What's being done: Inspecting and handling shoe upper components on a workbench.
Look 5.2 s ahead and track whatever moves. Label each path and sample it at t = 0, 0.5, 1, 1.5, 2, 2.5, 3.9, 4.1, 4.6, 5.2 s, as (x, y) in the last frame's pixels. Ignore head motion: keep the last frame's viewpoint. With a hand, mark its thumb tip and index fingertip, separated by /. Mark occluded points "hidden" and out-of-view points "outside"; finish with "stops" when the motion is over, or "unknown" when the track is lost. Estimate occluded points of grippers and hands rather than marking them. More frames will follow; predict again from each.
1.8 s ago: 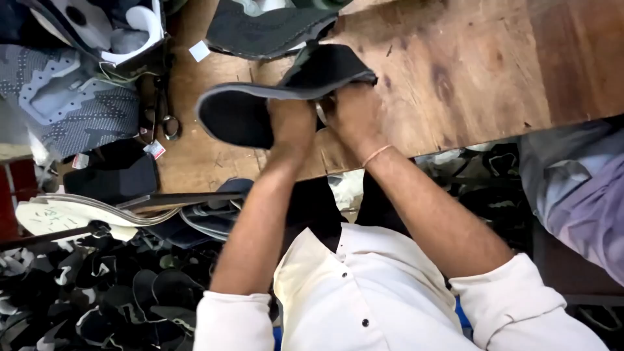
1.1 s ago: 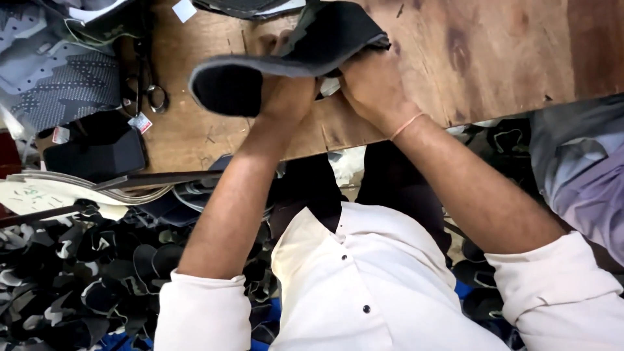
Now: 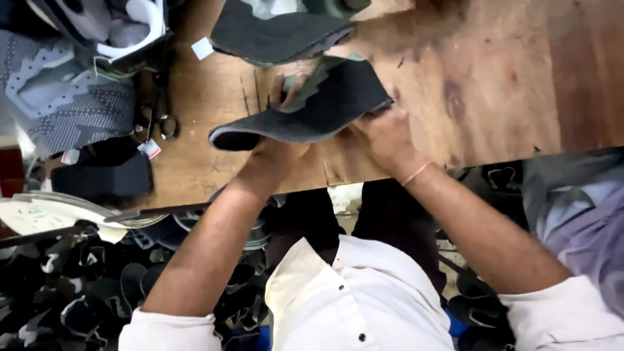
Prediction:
black shoe upper with green collar: (312, 105) (302, 104) (307, 112) (303, 111) (309, 106) (296, 110) (327, 88) (392, 101) (351, 154) (341, 98)
left hand: (316, 120)/(327, 92) (314, 117)/(319, 94) (309, 119)/(298, 101) (306, 116)/(300, 102) (310, 112)/(309, 101) (305, 111)/(299, 93) (289, 123)/(282, 97) (344, 154)/(337, 159) (348, 144)/(350, 118) (314, 134)/(327, 109)
right hand: (349, 123)/(347, 109) (351, 143)/(338, 110) (340, 125)/(347, 125) (342, 120)/(348, 120) (342, 136)/(345, 116) (330, 134)/(322, 114) (331, 146)/(317, 120) (342, 169)/(348, 123) (342, 143)/(342, 105) (344, 124)/(341, 110)

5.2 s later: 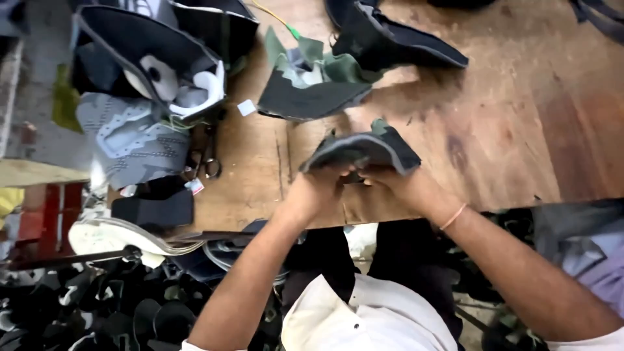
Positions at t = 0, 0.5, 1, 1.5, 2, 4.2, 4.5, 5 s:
black shoe upper with green collar: (361, 153) (406, 168) (449, 146) (439, 163) (442, 151) outside stops
black shoe upper with loose green lining: (310, 80) (310, 80) (310, 80) (310, 80) (310, 80) hidden outside outside
black shoe upper with white padding: (392, 44) (392, 44) (392, 44) (392, 44) (392, 44) (376, 42) (407, 22) (381, 97)
left hand: (337, 182)/(349, 162) (366, 212)/(337, 178) (415, 137)/(434, 96) (407, 191)/(414, 164) (409, 195)/(415, 182) unknown
right hand: (364, 174)/(361, 163) (384, 188)/(383, 172) (396, 205)/(409, 170) (442, 201)/(431, 184) (447, 199)/(435, 177) (375, 47)/(394, 21) (410, 111)/(395, 98) (416, 154)/(396, 142)

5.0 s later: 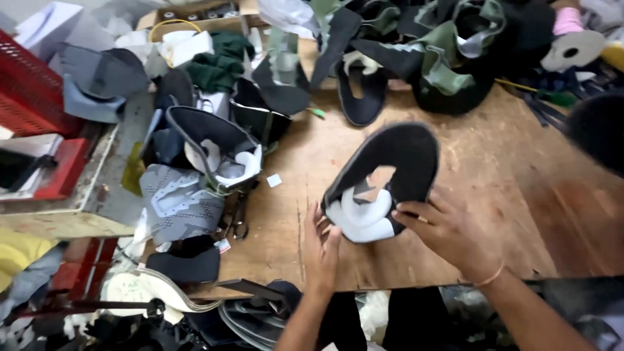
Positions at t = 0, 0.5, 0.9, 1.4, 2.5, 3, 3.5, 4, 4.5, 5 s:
black shoe upper with white padding: (382, 180) (274, 140) (287, 140) stops
black shoe upper with green trim and white padding: (362, 90) (362, 90) (362, 90) (387, 152) (405, 209) (405, 229) (415, 245) (416, 236) (403, 217) (361, 194)
left hand: (340, 228)/(321, 205) (349, 243)/(343, 232) (364, 258)/(356, 251) (378, 243)/(346, 213) (366, 229)/(374, 215) (380, 274)/(386, 239) (395, 198)/(404, 191) (356, 214)/(358, 199) (452, 307)/(446, 299) (370, 207)/(371, 205)
right hand: (414, 226)/(396, 215) (301, 165)/(293, 143) (347, 133)/(349, 113) (432, 150)/(436, 142) (426, 244)/(424, 234) (383, 253)/(381, 223) (382, 245)/(379, 222) (384, 249)/(377, 224) (379, 244)/(375, 222) (364, 244)/(372, 218)

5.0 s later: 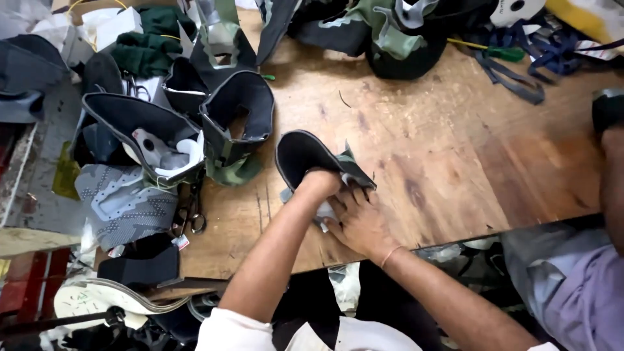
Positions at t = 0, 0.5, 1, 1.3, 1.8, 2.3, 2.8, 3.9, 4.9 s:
black shoe upper with green trim and white padding: (320, 171) (333, 178) (320, 175) (335, 180) (323, 175) (326, 185) (323, 179) (321, 186) (357, 209)
left hand: (335, 184)/(337, 182) (343, 189)/(342, 188) (327, 208)/(333, 199) (332, 208)/(332, 205) (336, 210)/(333, 205) (333, 195)/(338, 196) (333, 189)/(334, 191) (329, 200)/(336, 191) (348, 238)/(353, 205)
right hand: (325, 221)/(332, 194) (329, 224)/(335, 210) (329, 222)/(335, 197) (334, 222)/(341, 202) (321, 228)/(337, 210) (326, 228)/(333, 208) (328, 241)/(337, 213) (334, 219)/(335, 197) (387, 227)/(390, 221)

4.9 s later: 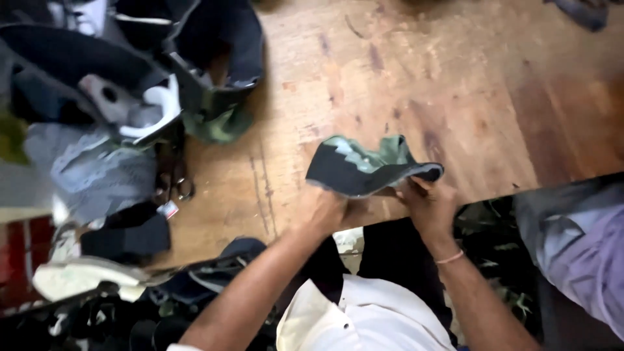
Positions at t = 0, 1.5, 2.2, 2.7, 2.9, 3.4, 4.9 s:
black shoe upper with green trim and white padding: (371, 168) (339, 163) (345, 149) (366, 131) (365, 116) (365, 110) (360, 123)
left hand: (362, 204)/(367, 166) (340, 191)/(344, 153) (365, 184)/(352, 164) (373, 146)/(347, 119) (353, 137)/(343, 128) (341, 120)/(339, 120) (354, 123)/(342, 125)
right hand: (403, 186)/(407, 179) (355, 184)/(357, 153) (375, 168)/(385, 150) (389, 191)/(395, 188) (372, 152)/(362, 137) (366, 155)/(356, 131) (364, 172)/(356, 142)

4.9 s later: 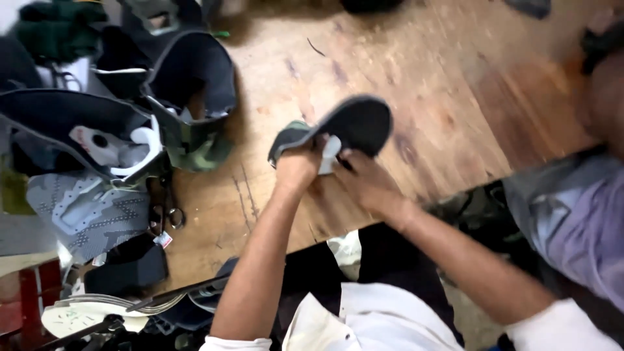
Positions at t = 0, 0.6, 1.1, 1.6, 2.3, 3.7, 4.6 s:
black shoe upper with green trim and white padding: (333, 134) (325, 132) (348, 119) (351, 123) (340, 127) (316, 146) (297, 166)
left hand: (327, 134)/(318, 138) (320, 140)/(313, 144) (336, 180)/(337, 173) (355, 186)/(338, 161) (353, 184)/(338, 161) (283, 169)/(279, 151) (300, 189)/(305, 167)
right hand: (343, 179)/(331, 152) (324, 179)/(323, 147) (351, 134)/(342, 128) (359, 151)/(337, 138) (348, 151)/(332, 142) (298, 188)/(298, 156) (319, 179)/(323, 171)

